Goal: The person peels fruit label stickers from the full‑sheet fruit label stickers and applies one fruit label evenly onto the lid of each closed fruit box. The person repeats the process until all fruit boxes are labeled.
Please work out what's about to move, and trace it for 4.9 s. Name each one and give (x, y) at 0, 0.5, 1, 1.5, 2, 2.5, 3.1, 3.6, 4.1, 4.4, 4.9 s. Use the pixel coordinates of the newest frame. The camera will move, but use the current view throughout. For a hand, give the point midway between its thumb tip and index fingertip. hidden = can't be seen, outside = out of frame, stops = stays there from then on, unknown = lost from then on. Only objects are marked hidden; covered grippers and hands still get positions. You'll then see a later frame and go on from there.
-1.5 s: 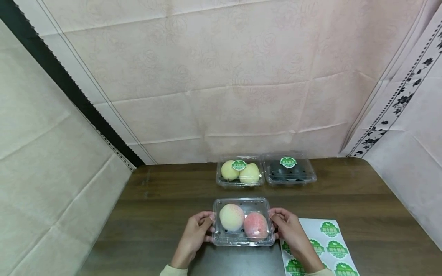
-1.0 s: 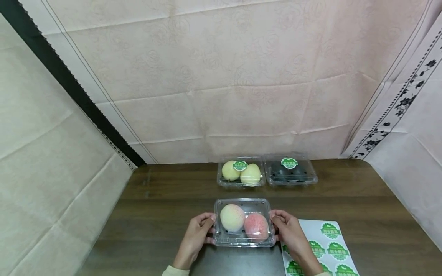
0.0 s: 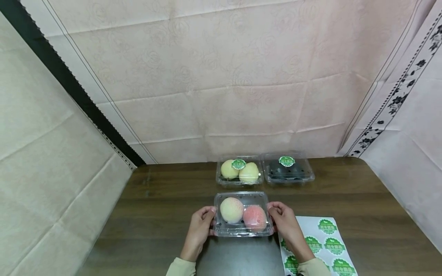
clear plastic box with two peaches: (242, 214) (243, 214) (243, 213) (241, 208) (237, 231) (235, 231) (237, 222) stops
white sheet of green fruit labels: (315, 245) (315, 245) (315, 245) (315, 245) (315, 245) (315, 245) (311, 245) (312, 249) (303, 250) (296, 251) (286, 248)
round green fruit label sticker: (327, 226) (327, 226) (327, 226) (327, 226) (327, 226) (327, 226) (325, 228) (325, 228) (314, 225) (306, 223) (284, 217)
left hand: (214, 210) (215, 209) (216, 210) (214, 213) (213, 216) (213, 214) (212, 213) (210, 209) (229, 216) (243, 215) (272, 219)
right hand: (267, 206) (268, 207) (268, 207) (268, 208) (272, 214) unknown

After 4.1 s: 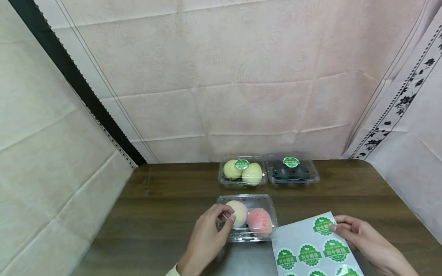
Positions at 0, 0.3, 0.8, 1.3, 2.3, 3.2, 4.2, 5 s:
white sheet of green fruit labels: (310, 253) (303, 252) (293, 249) (278, 229) (276, 231) (276, 235) (272, 243) (299, 232)
round green fruit label sticker: (321, 226) (313, 223) (291, 217) (270, 209) (264, 203) (271, 204) (266, 211) (250, 205)
left hand: (232, 216) (247, 214) (278, 219) (276, 212) (267, 213) (268, 214) (258, 213) (242, 209)

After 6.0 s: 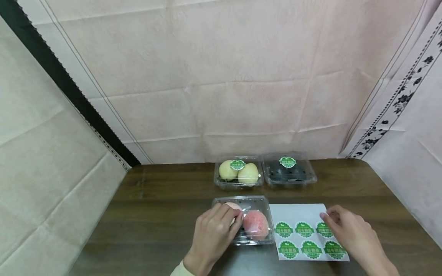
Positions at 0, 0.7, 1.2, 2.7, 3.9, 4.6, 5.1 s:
left hand: (238, 213) (244, 218) (247, 220) (233, 207) (230, 215) (227, 210) (224, 200)

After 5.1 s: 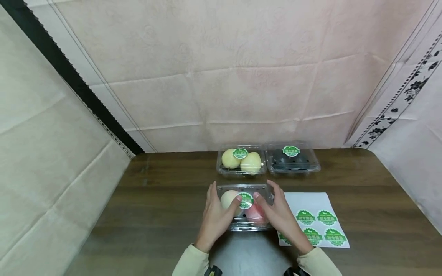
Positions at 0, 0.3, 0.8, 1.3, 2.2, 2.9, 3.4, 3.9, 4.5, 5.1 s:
left hand: (226, 189) (226, 190) (227, 189) (220, 187) (248, 233) (246, 211) (229, 204) (219, 201) (214, 208) (213, 211)
right hand: (259, 188) (258, 189) (257, 188) (265, 185) (246, 221) (245, 199) (267, 192) (269, 199) (273, 199) (272, 203)

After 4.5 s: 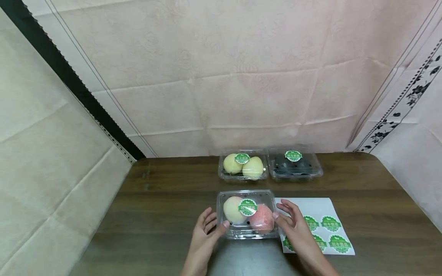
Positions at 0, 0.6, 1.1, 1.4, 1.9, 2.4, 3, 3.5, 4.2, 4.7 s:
clear plastic box with two peaches: (248, 214) (248, 215) (247, 215) (247, 214) (244, 212) (234, 209) (221, 208) (215, 207) (206, 205) (201, 205)
round green fruit label sticker: (248, 207) (248, 208) (248, 208) (248, 208) (243, 206) (233, 202) (221, 201) (215, 199) (205, 198) (200, 198)
left hand: (217, 214) (215, 217) (219, 222) (218, 222) (213, 221) (203, 218) (191, 215) (184, 213) (175, 211) (169, 212)
right hand: (276, 204) (275, 209) (274, 212) (274, 213) (268, 210) (257, 208) (245, 208) (238, 208) (229, 208) (222, 208)

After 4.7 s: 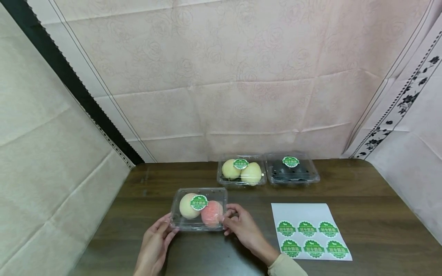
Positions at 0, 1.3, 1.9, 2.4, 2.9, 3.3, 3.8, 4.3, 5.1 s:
clear plastic box with two peaches: (200, 209) (191, 203) (190, 199) (190, 193) (190, 190) (190, 185) (190, 180) (190, 178) (190, 175)
round green fruit label sticker: (199, 202) (190, 196) (189, 192) (189, 187) (190, 184) (190, 180) (190, 175) (190, 172) (190, 169)
left hand: (168, 217) (160, 212) (159, 208) (162, 205) (163, 202) (163, 197) (165, 193) (166, 191) (167, 188)
right hand: (221, 212) (213, 206) (211, 203) (209, 201) (209, 198) (208, 196) (206, 194) (204, 194) (202, 192)

